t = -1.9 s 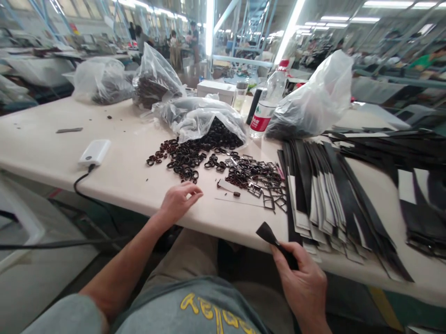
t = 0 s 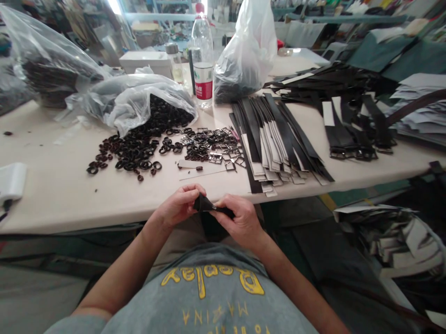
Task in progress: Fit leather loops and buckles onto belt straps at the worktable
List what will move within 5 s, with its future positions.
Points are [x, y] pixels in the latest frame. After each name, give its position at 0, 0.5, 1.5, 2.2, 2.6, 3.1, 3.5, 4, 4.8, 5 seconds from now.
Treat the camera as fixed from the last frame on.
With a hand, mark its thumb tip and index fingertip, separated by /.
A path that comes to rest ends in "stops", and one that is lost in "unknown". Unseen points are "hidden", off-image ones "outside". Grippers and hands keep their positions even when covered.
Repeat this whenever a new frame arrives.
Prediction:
black leather belt strap: [209, 205] [216, 198] [222, 199] [231, 198] [234, 196] [238, 194] [233, 193] [222, 200] [224, 195] [223, 194]
small dark leather loop: [200, 201] [221, 199] hidden hidden hidden hidden hidden hidden hidden hidden
square metal buckle: hidden hidden hidden hidden [216, 161] [219, 160] [212, 166] [208, 168] [217, 183] [224, 192]
left hand: [200, 192]/[203, 197] [219, 197]/[226, 192] [225, 204]/[221, 206] [216, 176]/[216, 180] [216, 156]/[213, 158] [220, 153]/[216, 157] [213, 154]/[207, 157] [207, 164]/[198, 168] [211, 181]/[205, 186] [218, 191]/[212, 196]
right hand: [213, 210]/[215, 215] [224, 204]/[221, 207] [225, 208]/[222, 208] [234, 203]/[232, 211] [236, 201]/[235, 209] [240, 199]/[238, 208] [237, 198]/[232, 203] [230, 207]/[224, 211] [231, 202]/[227, 209] [229, 201]/[224, 206]

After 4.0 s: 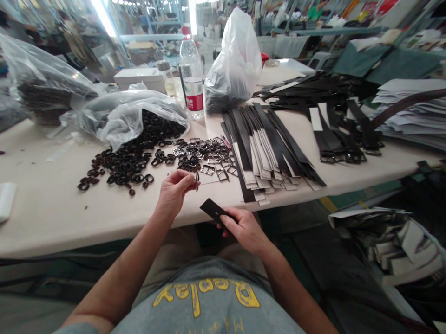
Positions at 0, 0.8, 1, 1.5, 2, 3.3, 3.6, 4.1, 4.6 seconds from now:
black leather belt strap: [214, 212] [215, 206] [214, 205] [212, 199] [210, 199] [217, 220] [212, 228] [217, 242] [195, 182]
square metal buckle: [197, 180] [207, 195] [215, 203] [217, 206] [217, 210] [219, 210] [213, 219] [212, 241] [197, 206]
left hand: [195, 176]/[188, 180] [200, 192]/[195, 198] [209, 202]/[203, 208] [213, 203]/[207, 208] [215, 203]/[203, 181] [206, 223]/[215, 215] [204, 248]/[215, 216] [205, 247]/[212, 247] [200, 213]/[203, 216]
right hand: [222, 218]/[216, 223] [222, 213]/[219, 220] [221, 212]/[216, 217] [221, 214]/[216, 220] [217, 214]/[216, 220] [216, 217]/[212, 220] [213, 230]/[216, 236] [228, 236]/[234, 244] [210, 211]/[208, 205]

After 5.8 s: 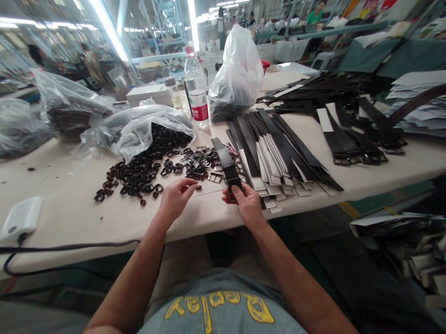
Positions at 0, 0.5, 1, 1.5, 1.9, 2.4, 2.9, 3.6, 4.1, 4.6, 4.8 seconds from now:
black leather belt strap: [228, 167] [224, 170] [218, 176] [214, 179] [212, 182] [217, 180] [214, 183] [203, 183] [217, 179] [336, 106] [348, 129]
small dark leather loop: [229, 166] [224, 171] [217, 177] [212, 181] [211, 185] [216, 183] [213, 185] [216, 197] [228, 198] hidden hidden
square metal buckle: [234, 182] [230, 186] [221, 191] [219, 193] [219, 195] [220, 198] [221, 200] hidden hidden hidden hidden
small dark leather loop: hidden [189, 169] [202, 186] [213, 194] [219, 200] [223, 201] hidden hidden hidden hidden hidden
left hand: [195, 187]/[196, 186] [191, 172]/[194, 172] [201, 184]/[198, 187] [214, 197]/[211, 190] [219, 204]/[219, 200] [220, 207]/[220, 196] [204, 182]/[211, 185] [216, 195]/[220, 191] [224, 207]/[225, 198] [200, 205]/[200, 193] [202, 206]/[202, 195]
right hand: [232, 185]/[230, 189] [229, 189]/[228, 194] [219, 196]/[222, 203] [216, 201]/[216, 205] [215, 207]/[216, 210] [220, 204]/[218, 205] [222, 205]/[220, 208] [218, 202]/[218, 204] [233, 200]/[229, 202] [359, 133]/[351, 142] [338, 148]/[335, 148]

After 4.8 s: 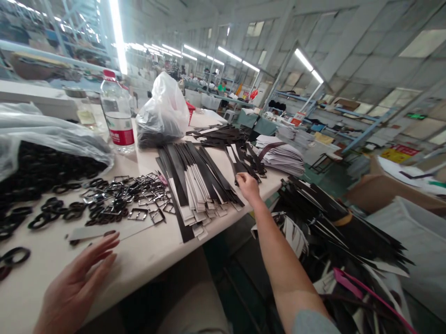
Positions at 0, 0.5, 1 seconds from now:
black leather belt strap: [222, 180] [215, 166] [212, 158]
left hand: [111, 258]/[114, 241] [119, 261]/[126, 247] [127, 261]/[131, 249]
right hand: [237, 176]/[236, 175] [219, 178]/[223, 174] [214, 169]/[214, 163]

